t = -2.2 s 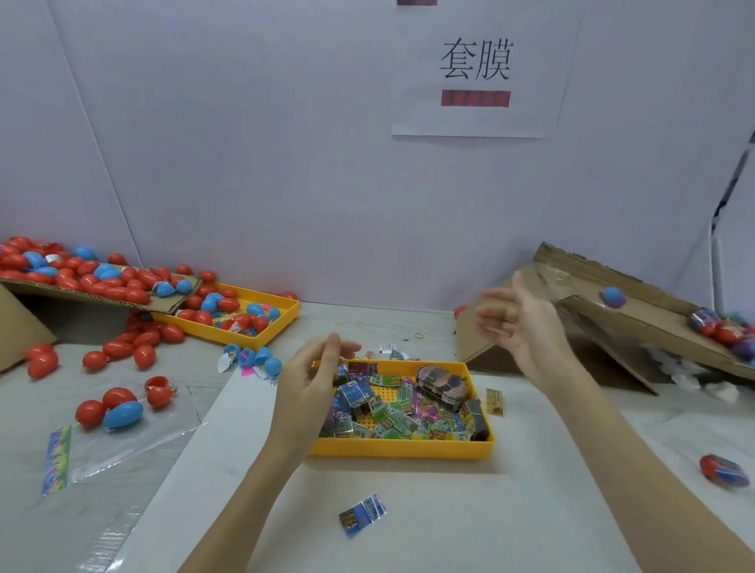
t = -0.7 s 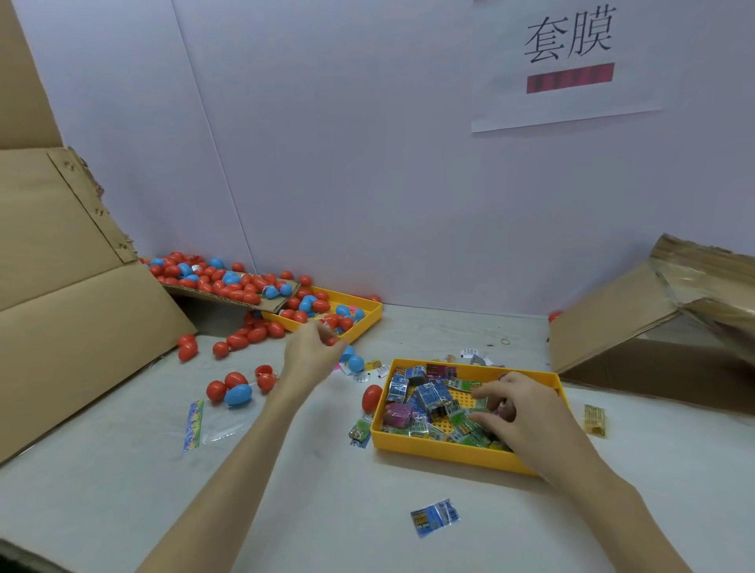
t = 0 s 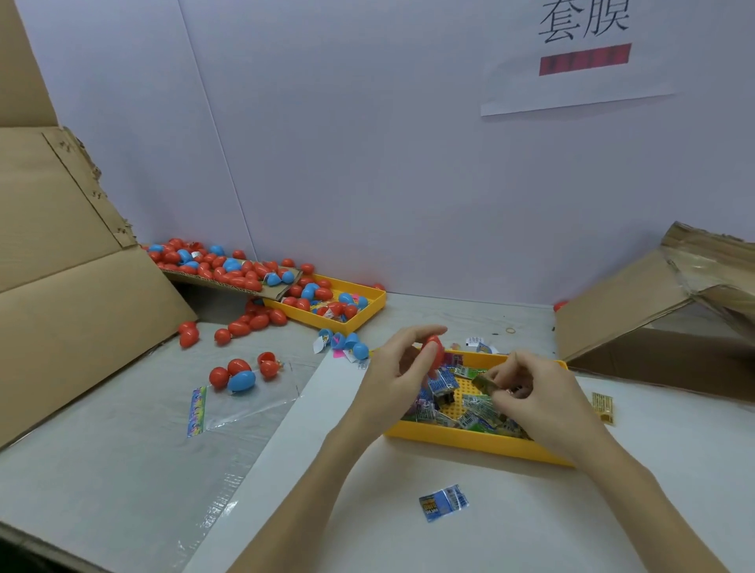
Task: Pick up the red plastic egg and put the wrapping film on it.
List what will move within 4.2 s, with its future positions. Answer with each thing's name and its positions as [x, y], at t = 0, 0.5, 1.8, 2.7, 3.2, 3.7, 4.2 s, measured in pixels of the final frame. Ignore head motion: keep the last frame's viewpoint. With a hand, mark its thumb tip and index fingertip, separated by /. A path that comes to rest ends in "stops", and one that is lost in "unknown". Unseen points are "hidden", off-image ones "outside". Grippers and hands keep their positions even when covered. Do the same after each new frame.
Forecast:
red plastic egg: [434, 351] [441, 376] [464, 373] [462, 367] stops
green printed wrapping film: [483, 382] [472, 375] [484, 367] [476, 358] stops
left hand: [431, 343]/[444, 328] [472, 381]/[466, 365] [458, 359]/[460, 353] [461, 355]/[468, 343] [456, 352]/[461, 339] stops
right hand: [494, 393]/[498, 390] [477, 384]/[471, 385] [492, 358]/[477, 361] [479, 366]/[477, 348] [480, 364]/[481, 346] stops

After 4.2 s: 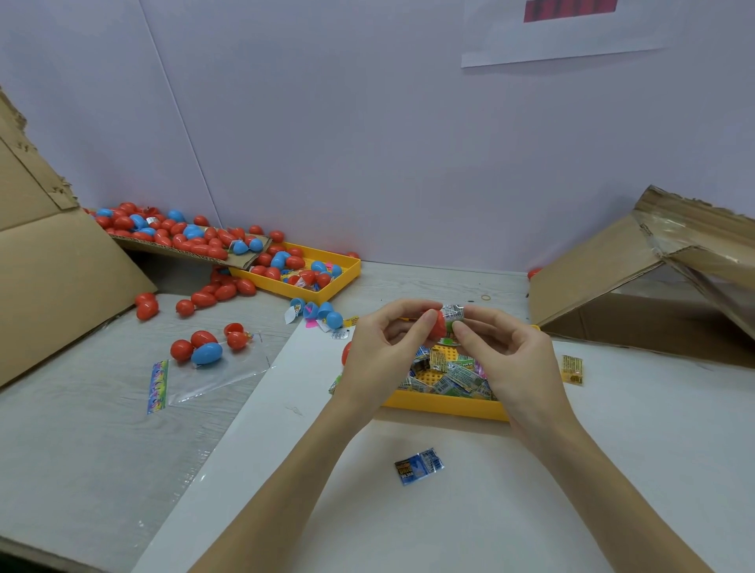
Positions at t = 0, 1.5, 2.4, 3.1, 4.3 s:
red plastic egg: [436, 326] [453, 318] [449, 333] hidden hidden
green printed wrapping film: [453, 320] [457, 334] [451, 338] hidden hidden
red plastic egg: [225, 292] [225, 292] [225, 292] [225, 292] [264, 285]
left hand: [430, 315]/[436, 304] [449, 325]/[451, 292] [428, 313]/[448, 299] [370, 298]/[386, 305] [280, 291]/[274, 282]
right hand: [457, 325]/[461, 305] [463, 315]/[441, 321] [458, 316]/[434, 342] [479, 317]/[454, 335] [472, 325]/[453, 345]

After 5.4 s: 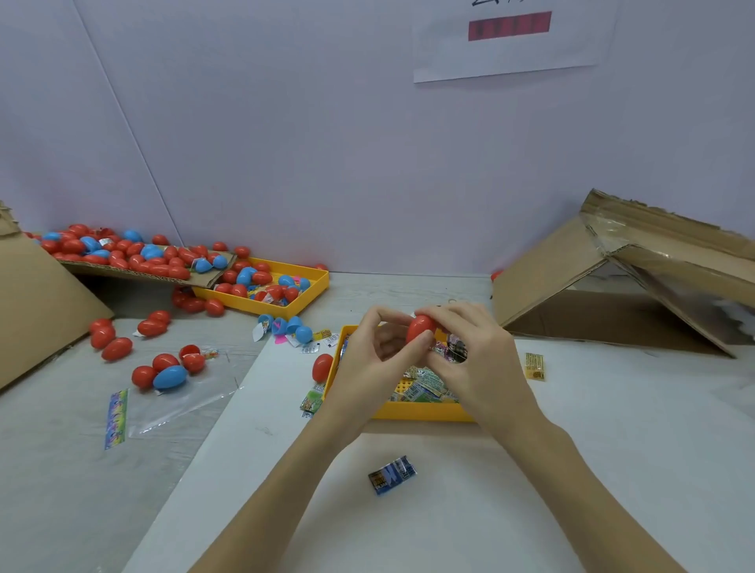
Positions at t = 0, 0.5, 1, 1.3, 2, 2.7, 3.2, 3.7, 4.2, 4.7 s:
red plastic egg: [420, 330] [413, 336] [413, 323] [388, 321] [386, 348] [381, 344] [387, 339] [408, 338] stops
green printed wrapping film: hidden hidden hidden hidden [431, 347] [431, 349] [433, 330] [429, 334] [426, 325] [424, 325]
left hand: [429, 332]/[417, 320] [403, 311]/[409, 323] [411, 320]/[417, 318] [397, 321]/[398, 298] [425, 345]/[418, 332] [424, 345]/[417, 340] [410, 341]/[399, 331] [403, 323]/[400, 329] [407, 327]/[414, 312] [403, 329]/[410, 308]
right hand: [415, 347]/[420, 310] [417, 344]/[412, 318] [447, 317]/[431, 347] [424, 379]/[432, 362] [435, 347]/[430, 365] [436, 330]/[420, 366] [441, 335]/[436, 334] [438, 324]/[430, 328] [438, 329]/[434, 318] [434, 332]/[430, 319]

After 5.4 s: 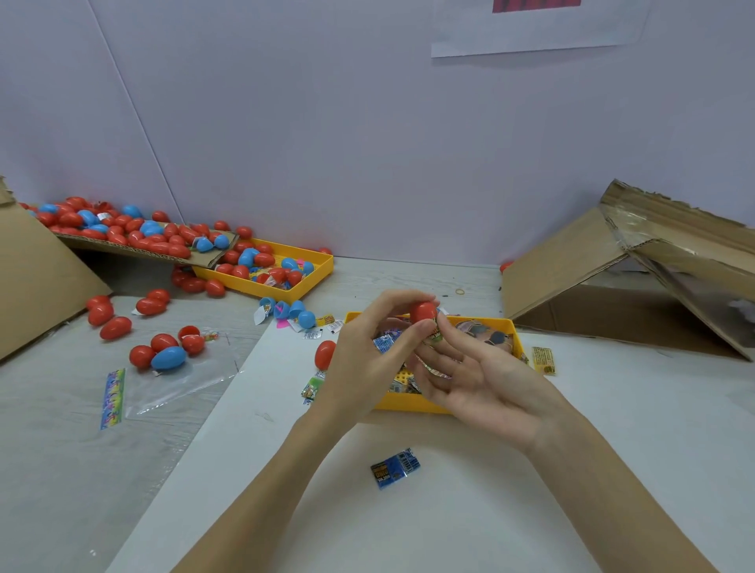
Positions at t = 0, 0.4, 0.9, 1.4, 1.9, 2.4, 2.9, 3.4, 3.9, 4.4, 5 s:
red plastic egg: [426, 314] [429, 327] [426, 323] [480, 285] hidden hidden hidden hidden hidden hidden hidden
green printed wrapping film: [433, 334] [430, 333] [426, 330] [482, 276] hidden hidden hidden hidden hidden hidden hidden
red plastic egg: [506, 265] [506, 265] [506, 265] [506, 265] [506, 265] [526, 252] [501, 263] [432, 313] [391, 306] [411, 314] [402, 328]
left hand: [428, 319]/[428, 295] [421, 313]/[428, 298] [416, 311]/[426, 305] [350, 280]/[381, 278] [400, 309]/[408, 309] [516, 254]/[523, 253] [490, 268]/[498, 261] [437, 324]/[444, 296] [412, 314]/[406, 284] [409, 315]/[419, 289] [434, 326]/[427, 327]
right hand: [433, 312]/[409, 320] [434, 311]/[402, 321] [432, 310]/[402, 315] [486, 272]/[445, 279] [444, 324]/[427, 348] [455, 341]/[449, 364] [447, 334]/[441, 362] [462, 323]/[448, 307] [420, 367]/[423, 353] [423, 359]/[428, 362] [441, 324]/[438, 322]

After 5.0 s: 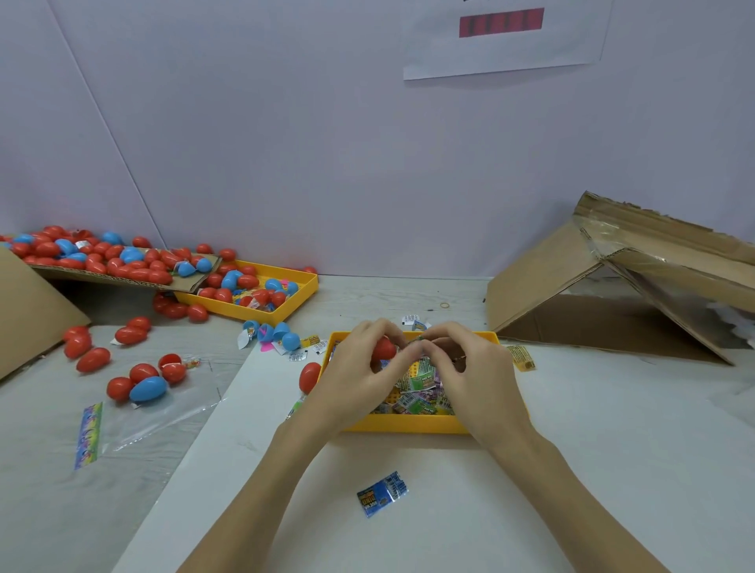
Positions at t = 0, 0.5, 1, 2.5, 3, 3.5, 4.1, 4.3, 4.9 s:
red plastic egg: [383, 348] [376, 352] [376, 358] [388, 356] [401, 334] [407, 342] [407, 340] [407, 340] [411, 323]
green printed wrapping film: [419, 345] [418, 335] [424, 337] [432, 339] [424, 338] [420, 328] [419, 324] [419, 329] [418, 342]
left hand: [416, 344]/[410, 345] [405, 340]/[408, 348] [410, 346]/[422, 350] [402, 359]/[399, 342] [402, 337]/[403, 319] [408, 346]/[403, 325] [404, 334]/[407, 322] [406, 338]/[408, 321] [414, 333]/[411, 301]
right hand: [423, 342]/[420, 339] [437, 321]/[420, 332] [426, 338]/[425, 334] [442, 339]/[442, 340] [432, 336]/[428, 341] [422, 349]/[425, 329] [427, 339]/[428, 325] [424, 341]/[425, 327] [421, 334]/[402, 330]

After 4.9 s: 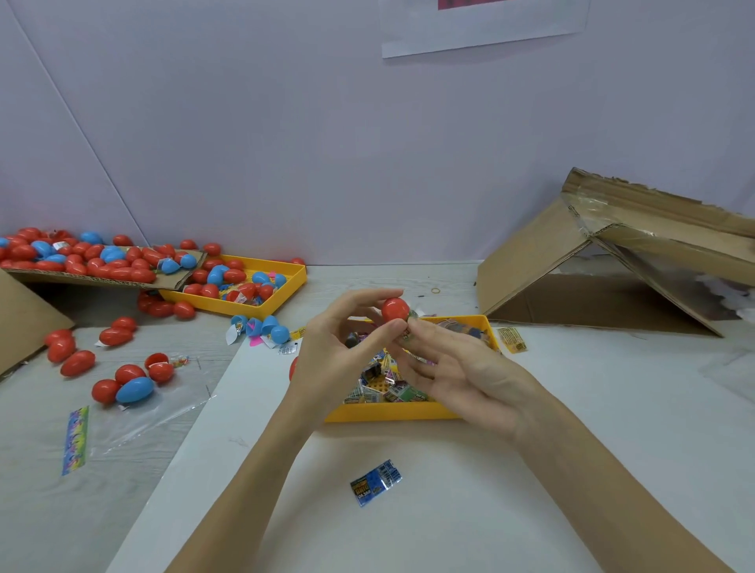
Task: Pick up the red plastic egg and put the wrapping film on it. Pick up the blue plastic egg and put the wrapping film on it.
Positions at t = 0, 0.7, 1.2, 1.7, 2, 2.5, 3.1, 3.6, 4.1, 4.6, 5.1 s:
red plastic egg: [395, 311] [405, 326] [515, 237] hidden hidden hidden hidden hidden hidden hidden hidden
green printed wrapping film: [406, 330] [404, 323] [513, 228] hidden hidden hidden hidden hidden hidden hidden hidden
blue plastic egg: hidden hidden [256, 274] [256, 274] [256, 274] hidden hidden [270, 265] [348, 322] [343, 331] [327, 320]
yellow printed wrapping film: hidden hidden hidden hidden hidden hidden hidden hidden hidden [401, 349] [398, 333]
left hand: [400, 321]/[397, 288] [385, 312]/[394, 297] [335, 291]/[364, 296] [334, 299]/[350, 310] [295, 290]/[286, 285] [280, 276]/[283, 275] [266, 279]/[266, 289] [271, 274]/[278, 268] [378, 325]/[353, 306] [373, 342]/[370, 314] [363, 319]/[376, 330]
right hand: [407, 321]/[389, 318] [408, 314]/[389, 320] [508, 239]/[479, 231] [445, 292]/[414, 315] [418, 314]/[403, 343] [412, 322]/[400, 349] [412, 325]/[399, 350] [410, 326]/[398, 350] [383, 365]/[387, 340] [407, 336]/[403, 341] [408, 326]/[404, 326]

